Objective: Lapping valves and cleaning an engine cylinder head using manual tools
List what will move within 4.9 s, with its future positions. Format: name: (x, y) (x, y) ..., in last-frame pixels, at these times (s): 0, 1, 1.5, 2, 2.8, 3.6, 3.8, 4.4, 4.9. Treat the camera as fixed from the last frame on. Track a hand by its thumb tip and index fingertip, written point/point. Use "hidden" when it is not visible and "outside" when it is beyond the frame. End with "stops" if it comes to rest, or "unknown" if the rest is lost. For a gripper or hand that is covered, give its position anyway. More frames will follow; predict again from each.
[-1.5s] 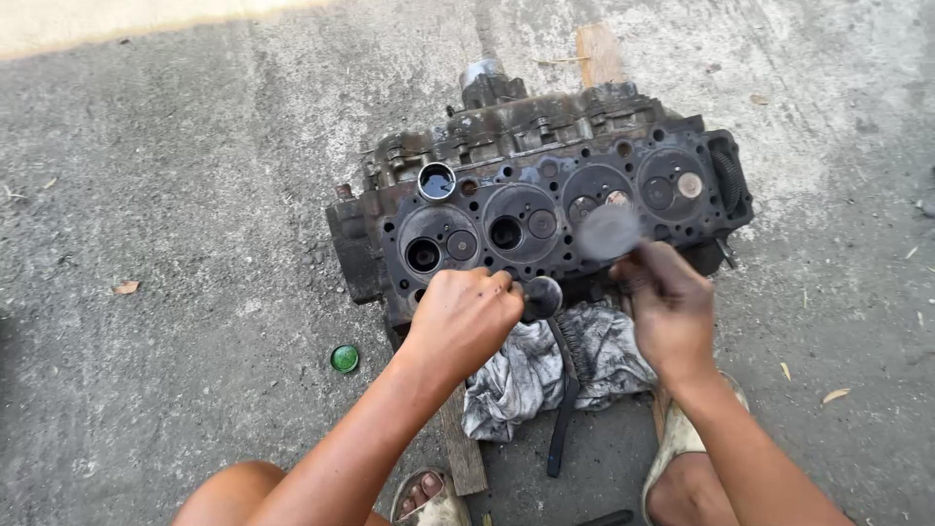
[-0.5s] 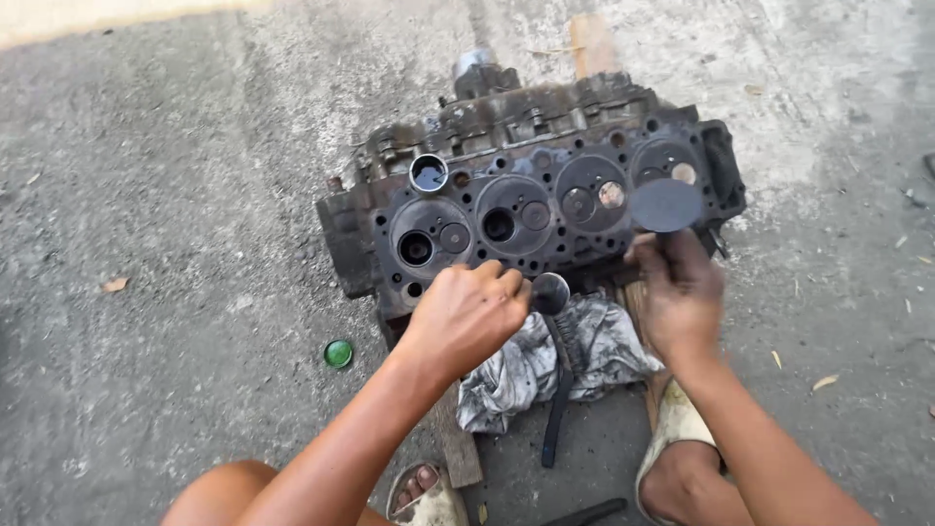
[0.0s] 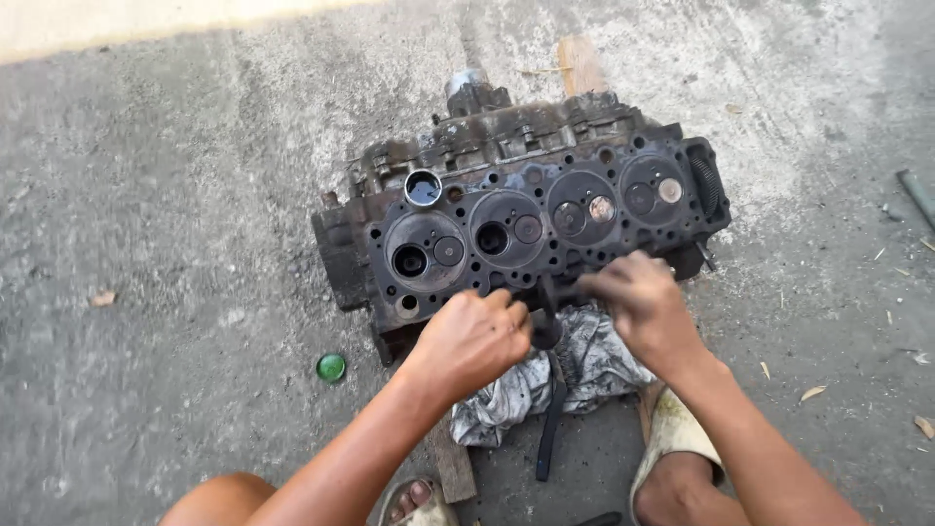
engine valve with shiny rim: (538, 329) (538, 299) (489, 277) (481, 265) stops
dark engine valve with flat sooty head: (562, 294) (593, 270) (549, 294) (693, 332) (804, 457) (533, 317) (537, 313) (742, 458) (534, 310)
left hand: (502, 325)/(508, 330) (520, 333)/(522, 309) (491, 262)/(500, 255) (469, 269)/(491, 235) (469, 270)/(491, 239) (473, 262)/(491, 235) (476, 268)/(497, 232) (476, 271)/(499, 241) (475, 269)/(483, 227)
right hand: (600, 282)/(579, 292) (572, 299)/(566, 301) (571, 316)/(552, 314) (662, 338)/(630, 340) (704, 440)/(672, 412) (535, 352)/(533, 337) (536, 345)/(532, 337) (657, 419)/(633, 407) (532, 344)/(533, 328)

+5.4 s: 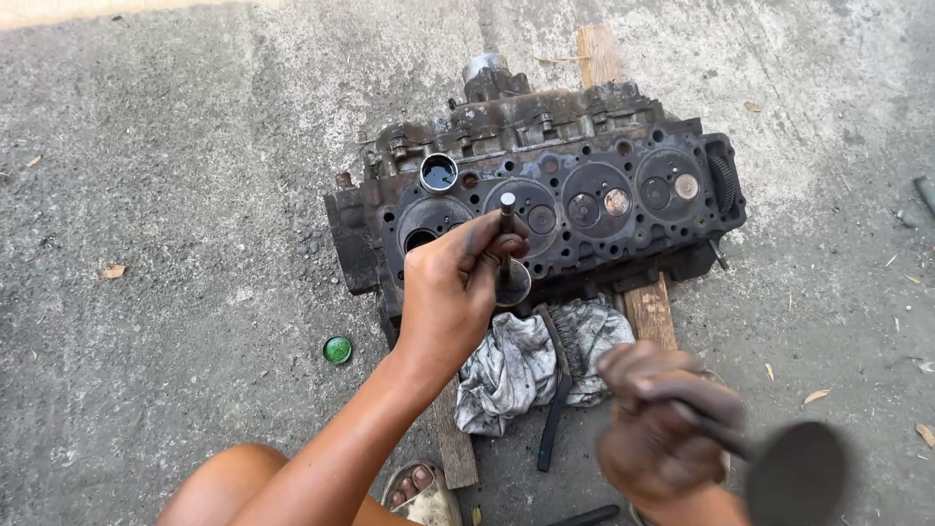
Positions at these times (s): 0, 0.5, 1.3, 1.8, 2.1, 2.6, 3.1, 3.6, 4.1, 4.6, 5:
engine valve with shiny rim: (507, 254) (503, 255) (493, 250) (505, 250) (492, 246) (505, 244) (495, 246) (504, 248) (495, 257) (502, 255) (479, 239)
dark engine valve with flat sooty head: (763, 457) (556, 306) (544, 323) (641, 322) (527, 326) (533, 296) (535, 329) (547, 302) (526, 326) (576, 305) (517, 326)
left hand: (494, 256)/(515, 221) (491, 260)/(516, 224) (479, 244)/(501, 212) (490, 256)/(521, 228) (478, 257)/(499, 215) (494, 252)/(517, 224) (487, 242)/(502, 217) (493, 254)/(513, 220) (491, 229)/(504, 215) (493, 250)/(514, 219) (474, 228)/(479, 203)
right hand: (639, 396)/(621, 370) (551, 340)/(547, 331) (544, 359)/(546, 343) (608, 350)/(594, 335) (538, 357)/(541, 361) (539, 339)/(535, 334) (537, 369)/(538, 358) (556, 348)/(552, 330) (539, 369)/(539, 353) (576, 354)/(569, 327) (533, 367)/(533, 351)

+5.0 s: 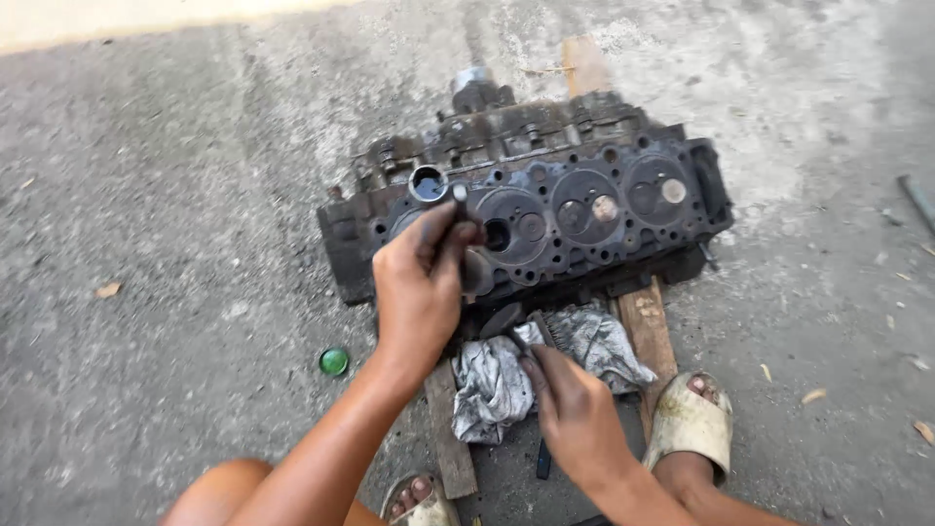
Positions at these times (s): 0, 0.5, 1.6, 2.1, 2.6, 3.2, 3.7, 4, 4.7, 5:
engine valve with shiny rim: (469, 245) (484, 253) (508, 226) (523, 229) (530, 233) (524, 234) (525, 236) (523, 236) (542, 221) (550, 220)
dark engine valve with flat sooty head: (511, 332) (554, 286) (559, 219) (567, 248) (546, 264) (558, 277) (545, 269) (532, 265) (575, 255) (550, 278)
left hand: (464, 235)/(469, 211) (475, 249)/(493, 222) (505, 221)/(516, 215) (513, 255)/(532, 224) (515, 252)/(531, 227) (512, 255)/(526, 227) (515, 253)/(525, 228) (509, 248)/(528, 230) (567, 234)/(543, 195) (526, 247)/(546, 219)
right hand: (527, 371)/(527, 356) (560, 334)/(554, 310) (578, 243)/(576, 237) (576, 268)/(571, 273) (559, 287)/(554, 271) (562, 297)/(560, 281) (554, 292)/(549, 280) (547, 279)/(541, 275) (578, 288)/(567, 273) (563, 304)/(550, 295)

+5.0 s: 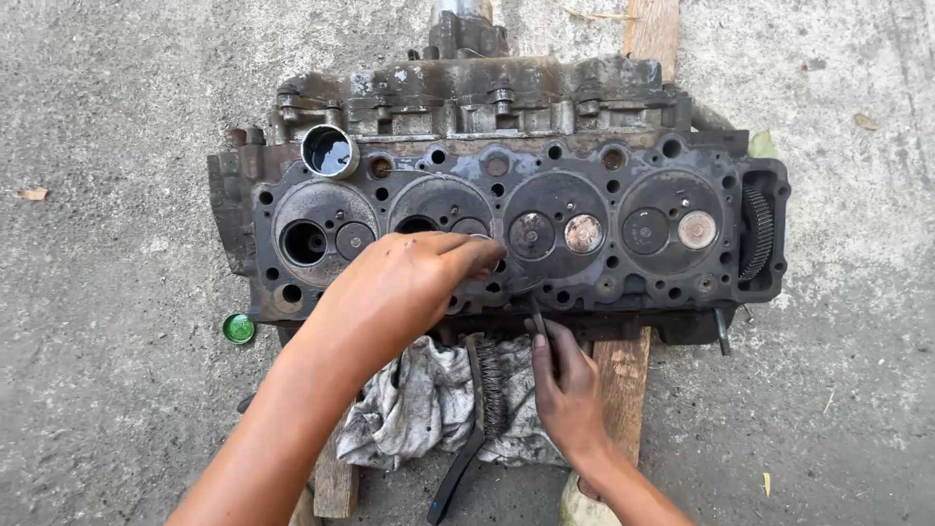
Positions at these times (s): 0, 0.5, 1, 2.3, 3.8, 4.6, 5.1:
engine valve with shiny rim: (489, 254) (503, 253) (504, 249) (497, 241) (495, 235) stops
dark engine valve with flat sooty head: (533, 304) (548, 309) (525, 326) (532, 312) (545, 304) (594, 300) (591, 312)
left hand: (449, 285)/(492, 249) (482, 282)/(500, 252) (488, 270)/(505, 254) (485, 270)/(501, 237) (487, 257)/(500, 232) (505, 251)/(507, 238) (500, 255)/(507, 231)
right hand: (537, 344)/(529, 324) (538, 340)/(543, 321) (529, 346)/(528, 322) (535, 344)/(540, 324) (551, 339)/(554, 316) (581, 342)/(574, 323) (580, 343)/(570, 340)

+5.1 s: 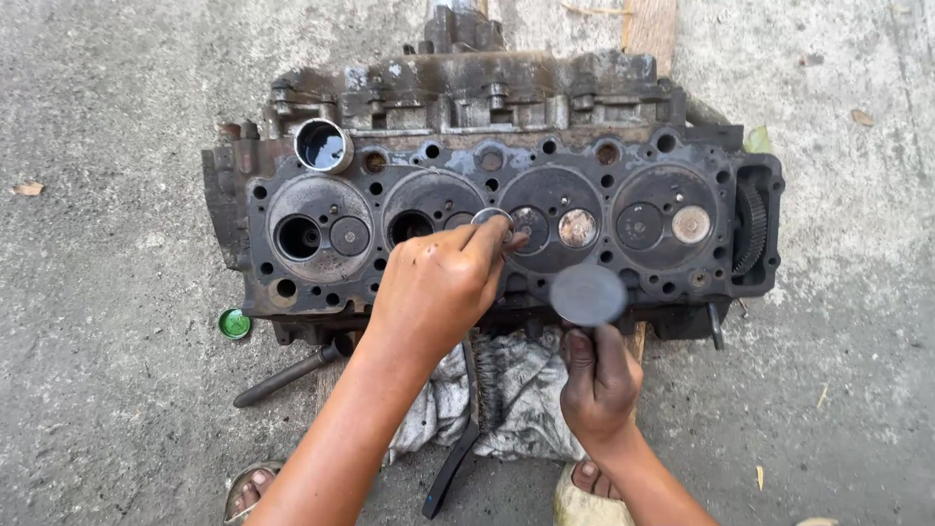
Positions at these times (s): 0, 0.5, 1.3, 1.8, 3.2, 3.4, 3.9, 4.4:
dark engine valve with flat sooty head: (589, 304) (539, 289) (524, 330) (513, 274) (532, 249) (524, 249) (516, 240) (556, 265)
left hand: (497, 246)/(503, 222) (484, 224)/(486, 231) (484, 222)/(467, 227) (485, 218)/(467, 225) (470, 205)/(463, 211) (469, 205)/(460, 216) (473, 202)/(457, 209) (477, 201)/(453, 215)
right hand: (578, 335)/(568, 332) (548, 322)/(548, 305) (537, 347)/(528, 330) (521, 295)/(520, 278) (539, 291)/(539, 266) (532, 282)/(532, 260) (528, 278)/(529, 256) (551, 312)/(540, 301)

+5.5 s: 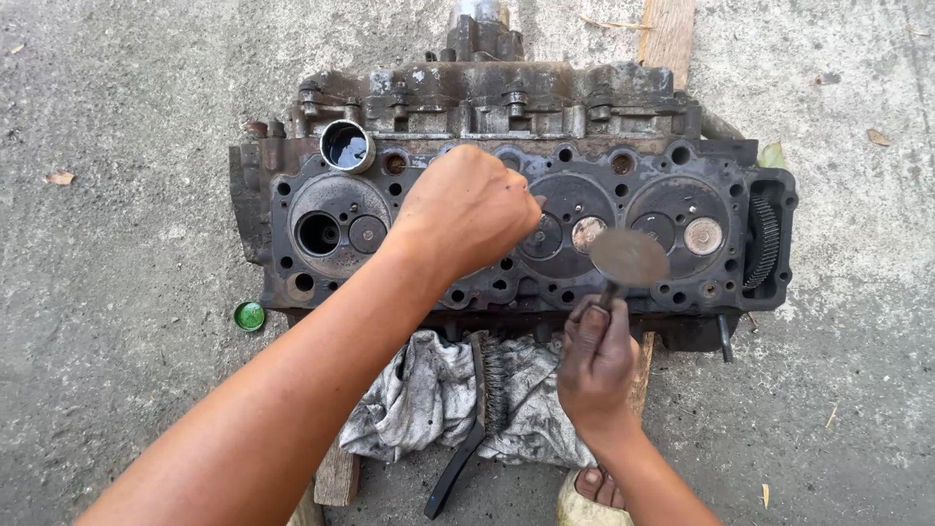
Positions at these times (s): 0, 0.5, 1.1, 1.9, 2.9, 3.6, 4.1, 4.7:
dark engine valve with flat sooty head: (619, 272) (530, 270) (535, 279) (582, 259) (583, 278) (544, 323) (591, 382) (575, 354)
left hand: (505, 191)/(483, 219) (500, 195)/(492, 221) (496, 197)/(491, 221) (502, 196)/(490, 224) (504, 227)/(469, 218) (533, 254)/(509, 268) (521, 258)/(515, 258) (523, 260)/(519, 261)
right hand: (597, 309)/(572, 317) (536, 296)/(539, 303) (536, 295)/(537, 302) (578, 299)/(565, 301) (579, 325)/(572, 335) (551, 357)/(552, 359) (562, 379)/(556, 357) (568, 364)/(559, 376)

